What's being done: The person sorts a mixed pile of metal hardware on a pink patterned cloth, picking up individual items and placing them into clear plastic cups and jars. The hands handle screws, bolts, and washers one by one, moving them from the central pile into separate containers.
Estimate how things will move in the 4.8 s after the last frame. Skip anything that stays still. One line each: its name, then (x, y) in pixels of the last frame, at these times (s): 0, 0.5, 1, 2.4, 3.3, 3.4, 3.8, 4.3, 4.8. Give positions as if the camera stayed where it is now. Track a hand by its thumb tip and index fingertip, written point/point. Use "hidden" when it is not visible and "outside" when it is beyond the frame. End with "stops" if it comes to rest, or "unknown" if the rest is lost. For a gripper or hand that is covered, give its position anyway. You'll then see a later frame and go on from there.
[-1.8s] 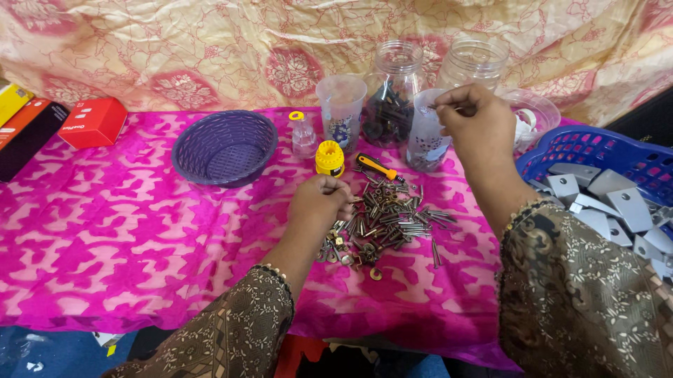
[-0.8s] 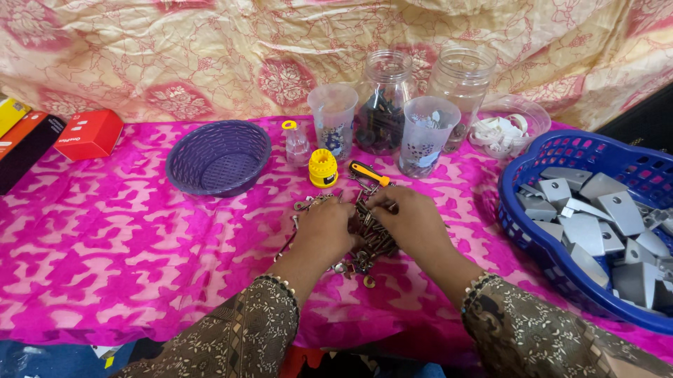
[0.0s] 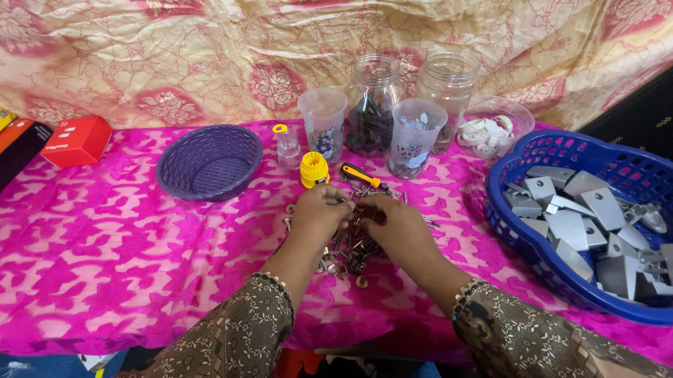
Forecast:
long metal screw: (348, 203) (359, 191) (430, 96) hidden hidden hidden hidden hidden hidden
small metal screw: hidden hidden hidden hidden hidden (371, 200) (392, 164) (419, 118) hidden
left hand: (353, 204)/(349, 197) (353, 195)/(356, 202) (345, 196)/(350, 199) (344, 228)/(348, 215) (359, 210)/(355, 206) (357, 210)/(355, 205) (359, 225)/(356, 217) (360, 229)/(358, 221) (350, 215)/(355, 212)
right hand: (365, 223)/(361, 205) (373, 206)/(369, 195) (439, 102)/(448, 90) (377, 234)/(369, 219) (373, 215)/(369, 205) (378, 208)/(374, 199) (398, 167)/(398, 159) (428, 122)/(428, 114) (429, 127)/(425, 121)

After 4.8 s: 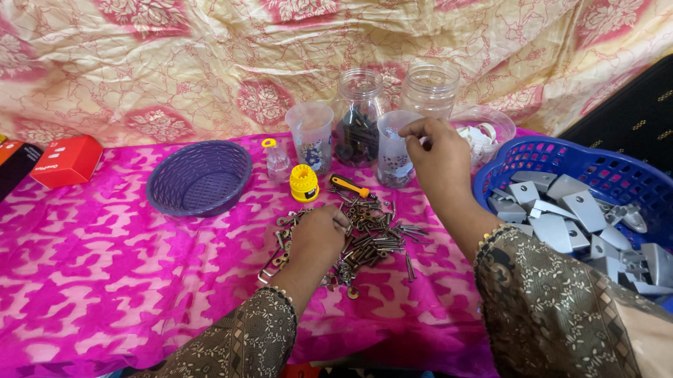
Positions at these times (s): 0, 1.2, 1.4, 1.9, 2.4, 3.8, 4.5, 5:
metal screw: hidden hidden hidden hidden (355, 232) (406, 129) hidden hidden
left hand: (339, 227)/(344, 224) (359, 247)/(367, 230) (343, 232)/(349, 224) (347, 241)/(341, 237) (352, 242)/(344, 234) (341, 216)/(341, 224) (285, 237)/(269, 220) (292, 232)/(286, 220)
right hand: (410, 140)/(407, 134) (405, 222)/(390, 217) (408, 215)/(391, 208) (390, 221)/(375, 215) (376, 230)/(364, 228) (410, 131)/(408, 123) (355, 221)/(351, 216) (360, 236)/(350, 228)

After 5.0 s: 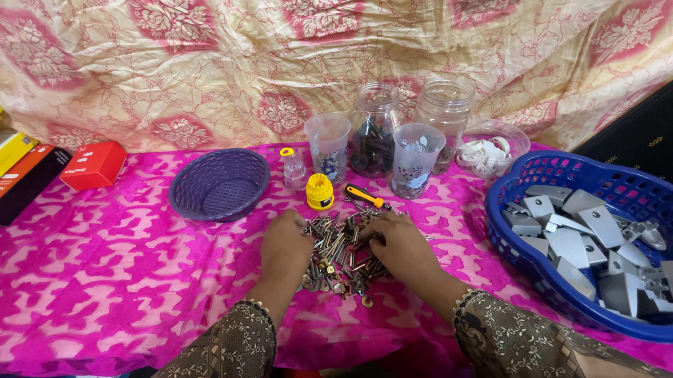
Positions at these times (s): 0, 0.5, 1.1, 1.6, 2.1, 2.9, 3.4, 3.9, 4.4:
silver screw: hidden (358, 230) (377, 217) (423, 138) hidden hidden hidden hidden hidden
metal screw: hidden hidden hidden hidden hidden hidden (356, 224) (367, 220) (402, 159)
left hand: (306, 238)/(301, 226) (347, 225)/(348, 221) (355, 222)/(359, 229) (355, 230)/(361, 231) (340, 223)/(344, 214) (348, 237)/(343, 229) (352, 219)/(344, 224) (363, 219)/(356, 227) (360, 217)/(363, 226)
right hand: (374, 244)/(364, 236) (374, 242)/(369, 229) (380, 221)/(380, 211) (425, 142)/(426, 133) (414, 157)/(413, 148) (393, 236)/(370, 222) (370, 235)/(364, 221) (371, 231)/(375, 219) (402, 166)/(406, 161)

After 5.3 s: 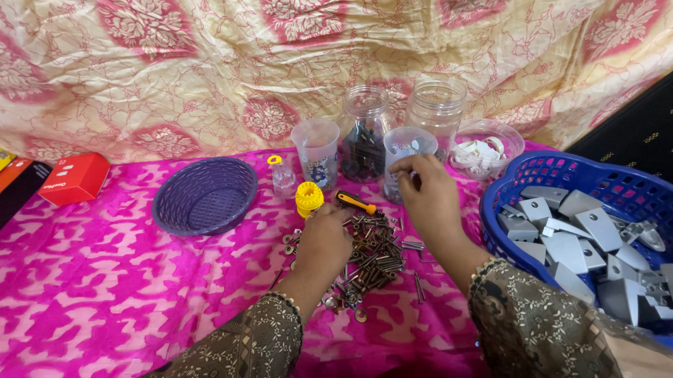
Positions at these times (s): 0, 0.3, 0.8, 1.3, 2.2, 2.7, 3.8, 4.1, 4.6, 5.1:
metal screw: hidden hidden hidden hidden (350, 228) (398, 145) hidden hidden hidden hidden
metal bolt: hidden hidden hidden hidden hidden hidden hidden hidden (352, 229) (363, 217)
left hand: (343, 232)/(350, 213) (359, 245)/(362, 235) (337, 245)/(336, 231) (339, 239)/(334, 231) (344, 227)/(352, 231) (332, 221)/(340, 223) (348, 240)/(346, 233) (346, 232)/(348, 226) (349, 225)/(351, 229) (336, 224)/(344, 228)
right hand: (401, 176)/(396, 171) (390, 226)/(380, 216) (378, 245)/(361, 235) (379, 242)/(359, 231) (360, 238)/(356, 226) (406, 150)/(407, 139) (371, 247)/(362, 238) (373, 246)/(367, 238) (358, 242)/(359, 227) (368, 222)/(369, 211)

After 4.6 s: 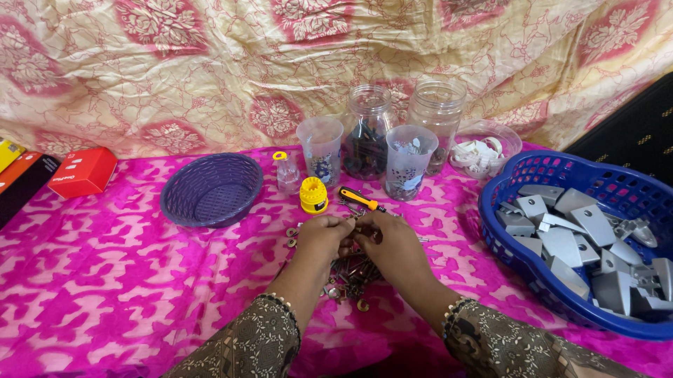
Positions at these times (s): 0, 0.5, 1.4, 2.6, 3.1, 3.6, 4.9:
metal bolt: (353, 226) (365, 213) (417, 141) hidden hidden hidden hidden
metal screw: hidden hidden hidden hidden hidden (358, 222) (375, 198)
left hand: (351, 222)/(353, 226) (338, 220)/(345, 225) (339, 255)/(340, 250) (328, 221)/(326, 212) (336, 218)/(336, 206) (344, 216)/(350, 214) (341, 227)/(341, 222)
right hand: (360, 238)/(360, 223) (370, 219)/(371, 208) (419, 146)/(423, 139) (374, 247)/(361, 239) (379, 230)/(368, 226) (369, 233)/(365, 223) (378, 202)/(378, 190)

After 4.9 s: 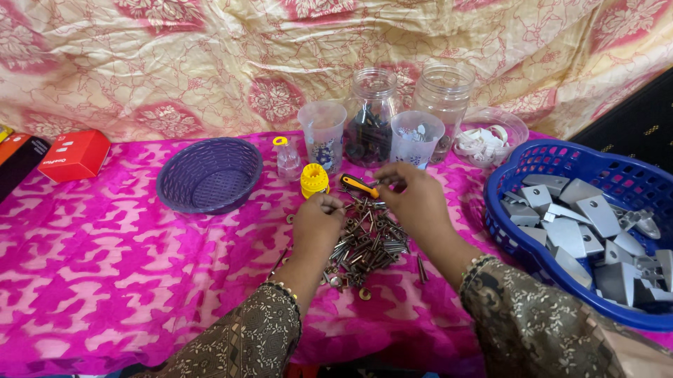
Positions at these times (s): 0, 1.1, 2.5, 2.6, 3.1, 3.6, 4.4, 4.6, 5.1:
thin metal screw: hidden hidden (392, 143) (411, 116) hidden hidden hidden hidden hidden
left hand: (341, 212)/(340, 208) (334, 231)/(327, 223) (333, 213)/(334, 212) (334, 213)/(335, 211) (336, 219)/(336, 217) (347, 242)/(344, 232) (357, 246)/(348, 228) (355, 232)/(345, 223) (348, 217)/(347, 201)
right hand: (379, 188)/(379, 175) (388, 197)/(381, 193) (400, 145)/(403, 136) (417, 119)/(422, 111) (418, 122)/(421, 115) (376, 223)/(374, 216) (383, 229)/(376, 219) (404, 220)/(394, 208) (388, 212)/(381, 203)

